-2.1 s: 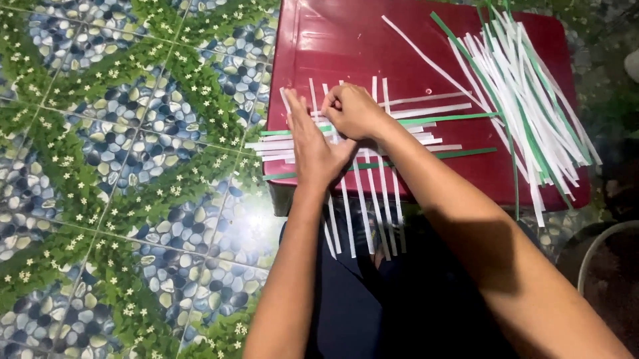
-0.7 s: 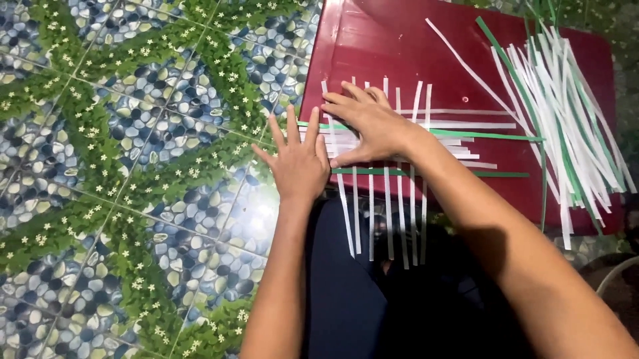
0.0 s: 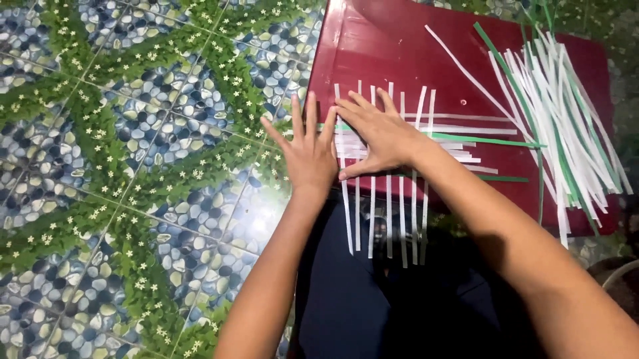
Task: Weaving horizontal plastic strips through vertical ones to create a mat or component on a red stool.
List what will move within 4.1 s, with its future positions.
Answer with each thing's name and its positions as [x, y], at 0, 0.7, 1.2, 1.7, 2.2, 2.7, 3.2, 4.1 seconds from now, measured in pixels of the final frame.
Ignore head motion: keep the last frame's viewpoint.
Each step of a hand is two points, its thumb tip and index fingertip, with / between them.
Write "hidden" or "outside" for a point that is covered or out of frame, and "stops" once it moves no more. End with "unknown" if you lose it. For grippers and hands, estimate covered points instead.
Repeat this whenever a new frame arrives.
left hand: [333, 136]/[336, 109] [357, 137]/[340, 108] [359, 140]/[344, 109] [358, 142]/[348, 109] [358, 142]/[352, 111] [357, 142]/[351, 111] [358, 143]/[357, 114] unknown
right hand: [338, 183]/[336, 111] [349, 181]/[343, 110] [353, 183]/[342, 107] [352, 181]/[354, 111] [384, 115]/[386, 105] [380, 118]/[378, 114] [378, 117]/[379, 115] [380, 119]/[375, 119]

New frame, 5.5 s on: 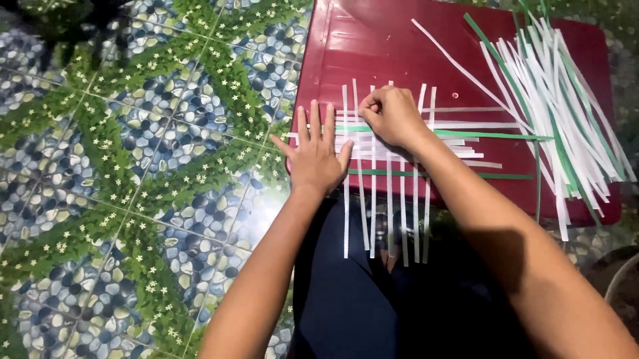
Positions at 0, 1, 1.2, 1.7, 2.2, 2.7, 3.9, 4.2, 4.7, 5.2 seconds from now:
left hand: [351, 142]/[331, 106] [350, 142]/[331, 106] [350, 142]/[330, 106] [350, 142]/[335, 106] [349, 142]/[338, 110] [347, 139]/[338, 116] [347, 131]/[339, 118] [352, 133]/[341, 104] [385, 146]/[372, 113] [372, 149]/[373, 117]
right hand: [364, 113]/[362, 110] [405, 111]/[402, 103] [410, 116]/[403, 111] [405, 115]/[395, 113] [387, 128]/[391, 115] [390, 116]/[393, 115] [392, 105]/[393, 114] [392, 105]/[394, 114] [392, 102]/[396, 114] [390, 108]/[396, 112]

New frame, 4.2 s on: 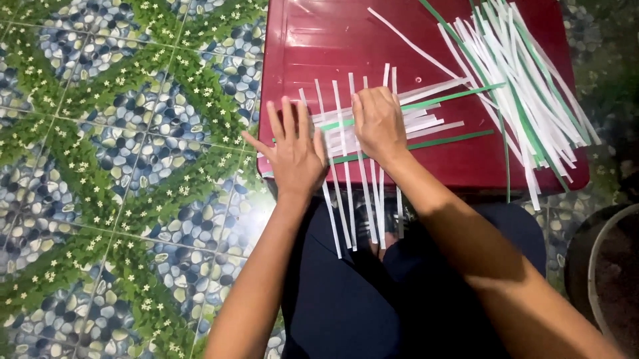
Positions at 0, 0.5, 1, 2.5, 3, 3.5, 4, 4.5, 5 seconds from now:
left hand: [318, 129]/[303, 102] [353, 138]/[337, 107] [341, 143]/[339, 110] [344, 137]/[339, 105] [346, 135]/[333, 99] [344, 135]/[332, 102] [345, 135]/[332, 102] [281, 90]/[262, 56] [300, 124]/[285, 96]
right hand: [354, 97]/[358, 105] [353, 94]/[359, 105] [352, 100]/[359, 103] [352, 216]/[345, 206] [349, 226]/[333, 220] [346, 227]/[331, 220] [367, 273]/[360, 263] [355, 164]/[347, 137] [321, 141]/[328, 127]

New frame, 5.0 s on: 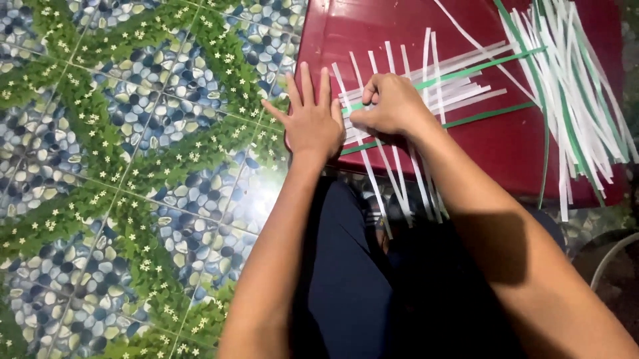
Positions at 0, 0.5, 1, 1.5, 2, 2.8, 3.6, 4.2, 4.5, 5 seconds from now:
right hand: [359, 119]/[368, 105] [356, 120]/[370, 98] [352, 147]/[362, 98] [361, 124]/[367, 100] [359, 122]/[368, 98] [359, 123]/[370, 97] [362, 117]/[362, 102] [364, 113]/[356, 92] [365, 111]/[359, 96] [364, 101]/[364, 104]

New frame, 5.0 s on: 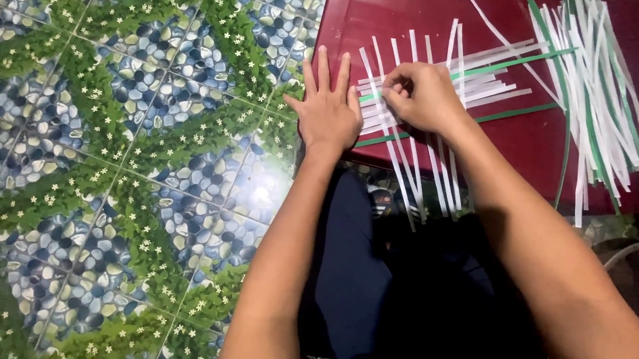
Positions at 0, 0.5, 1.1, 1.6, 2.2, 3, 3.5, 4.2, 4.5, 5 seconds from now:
single white plastic strip: [388, 141] [388, 140] [382, 141] [376, 144] stops
left hand: [354, 88]/[345, 53] [355, 89]/[346, 53] [355, 88]/[346, 53] [355, 90]/[347, 52] [372, 88]/[356, 55] [377, 101]/[355, 56] [381, 101]/[353, 57] stops
right hand: [385, 90]/[384, 94] [388, 128]/[384, 100] [386, 133]/[374, 98] [379, 134]/[366, 98] [379, 95]/[375, 89] [375, 88]/[375, 91] [384, 95]/[373, 83] [372, 88]/[369, 88] [380, 93]/[385, 94] [381, 90]/[385, 96]

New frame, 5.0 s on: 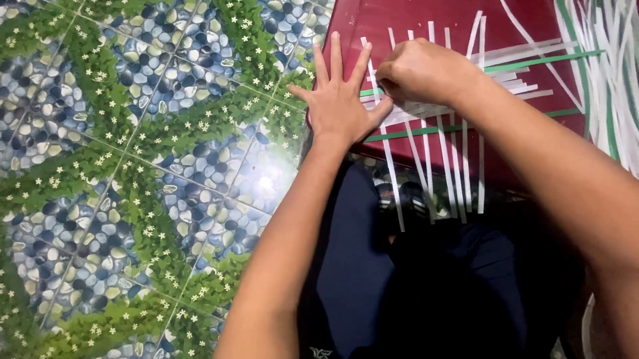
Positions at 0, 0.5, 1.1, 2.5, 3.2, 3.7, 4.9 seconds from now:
right hand: [393, 80]/[397, 86] [393, 79]/[393, 83] [395, 79]/[394, 83] [386, 87]/[387, 79] [382, 80]/[383, 76] [384, 156]/[385, 131] [379, 152]/[372, 135]

